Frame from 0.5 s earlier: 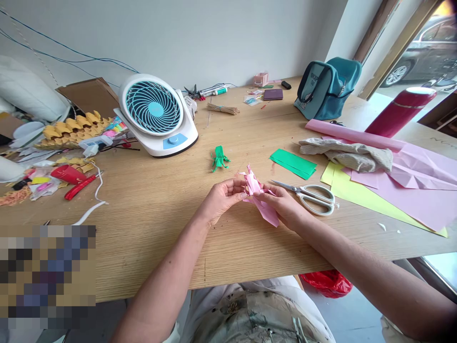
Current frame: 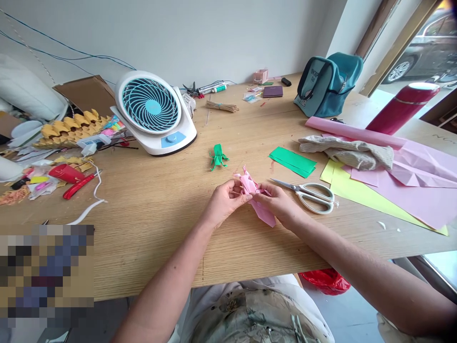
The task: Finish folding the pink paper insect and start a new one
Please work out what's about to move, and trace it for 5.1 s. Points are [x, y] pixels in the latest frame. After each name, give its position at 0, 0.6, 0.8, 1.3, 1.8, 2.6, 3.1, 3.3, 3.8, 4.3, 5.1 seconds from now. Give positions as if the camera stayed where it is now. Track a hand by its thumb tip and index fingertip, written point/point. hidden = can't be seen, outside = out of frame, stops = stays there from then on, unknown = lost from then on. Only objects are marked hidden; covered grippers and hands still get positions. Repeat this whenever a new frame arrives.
left hand: [256, 194]/[252, 184] [250, 187]/[247, 183] [250, 188]/[247, 185] [244, 181]/[246, 189] [241, 181]/[245, 189] [246, 183]/[250, 181] [245, 179]/[243, 187] [245, 181]/[240, 186] [244, 184]/[236, 189] [247, 184]/[240, 188] [247, 185]/[241, 188]
right hand: [247, 194]/[251, 195] [245, 203]/[249, 192] [245, 203]/[250, 191] [244, 203]/[249, 193] [244, 200]/[250, 190] [245, 198]/[250, 190] [243, 201]/[248, 193] [244, 200]/[249, 192] [245, 202]/[250, 191] [244, 204]/[251, 193] [247, 200]/[251, 192]

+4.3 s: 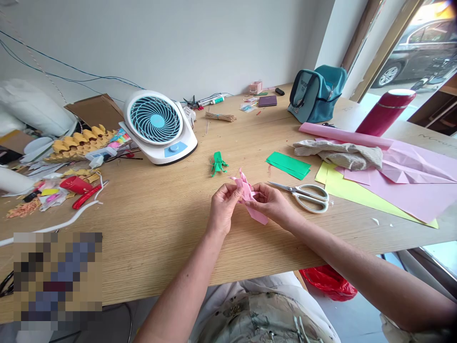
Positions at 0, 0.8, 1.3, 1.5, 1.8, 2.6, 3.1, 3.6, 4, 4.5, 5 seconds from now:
pink origami insect: [248, 197] [248, 194] [253, 206] [256, 210] [257, 209] [247, 195] [244, 198] [242, 198] stops
left hand: [245, 187]/[239, 191] [245, 187]/[240, 191] [250, 205]/[250, 203] [250, 209]/[254, 208] [247, 211]/[253, 210] [243, 191]/[248, 190] [239, 185]/[246, 189] [240, 185]/[240, 192] [229, 182]/[236, 192] [231, 183]/[236, 190] [232, 185]/[235, 187]
right hand: [243, 205]/[250, 195] [245, 201]/[249, 194] [257, 195]/[257, 196] [261, 196]/[262, 197] [262, 199]/[262, 197] [246, 205]/[253, 202] [243, 208]/[250, 205] [248, 210]/[245, 207] [242, 206]/[243, 208] [242, 202]/[246, 210] [245, 203]/[244, 201]

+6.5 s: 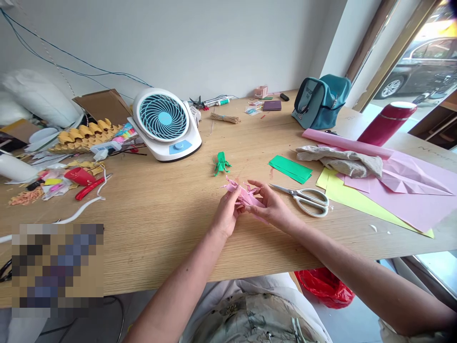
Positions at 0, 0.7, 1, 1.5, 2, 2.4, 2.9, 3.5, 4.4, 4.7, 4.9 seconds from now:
pink origami insect: [245, 196] [245, 200] [245, 198] [247, 199] [248, 201] [243, 197] [244, 198] [247, 205] [258, 198] [256, 201] [257, 202]
left hand: [243, 185]/[247, 189] [240, 185]/[245, 188] [243, 185]/[248, 190] [250, 189]/[247, 190] [251, 190]/[248, 189] [246, 188]/[242, 189] [247, 187]/[243, 187] [253, 193]/[248, 188] [247, 189]/[248, 203] [251, 193]/[248, 199] [250, 193]/[250, 196]
right hand: [246, 208]/[247, 183] [245, 212]/[244, 187] [244, 210]/[245, 186] [244, 210]/[244, 187] [243, 212]/[243, 190] [245, 210]/[243, 193] [243, 212]/[242, 192] [250, 198]/[251, 198] [257, 191]/[259, 191] [255, 193]/[257, 194] [255, 194]/[257, 195]

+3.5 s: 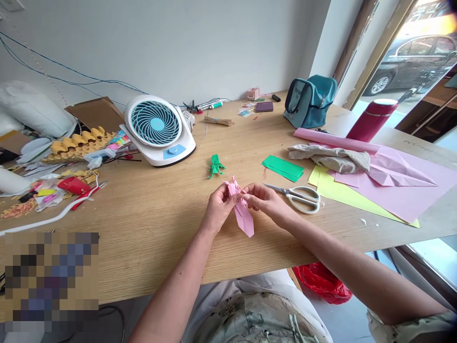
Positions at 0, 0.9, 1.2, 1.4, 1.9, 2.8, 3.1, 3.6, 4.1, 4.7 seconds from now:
pink origami insect: [240, 206] [250, 198] [248, 201] stops
left hand: [245, 193]/[240, 189] [238, 190]/[242, 204] [243, 194]/[241, 200] [242, 194]/[242, 196] [237, 197]/[239, 194] [238, 198]/[248, 195] [241, 195]/[246, 191] [241, 194]/[239, 188] [242, 196]/[243, 190] [243, 195]/[243, 188]
right hand: [241, 199]/[243, 198] [248, 191]/[251, 192] [247, 194]/[250, 195] [246, 194]/[249, 195] [248, 194]/[250, 195] [246, 195]/[250, 196] [246, 196]/[250, 196] [245, 197]/[250, 197] stops

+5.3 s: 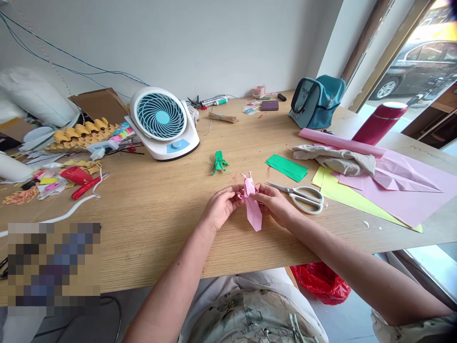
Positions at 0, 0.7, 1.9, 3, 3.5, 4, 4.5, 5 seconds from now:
left hand: [241, 193]/[245, 187] [244, 195]/[242, 189] [244, 192]/[239, 190] [244, 197]/[245, 198] [247, 196]/[242, 200] [243, 197]/[245, 197] [246, 196]/[245, 194] [246, 194]/[249, 192]

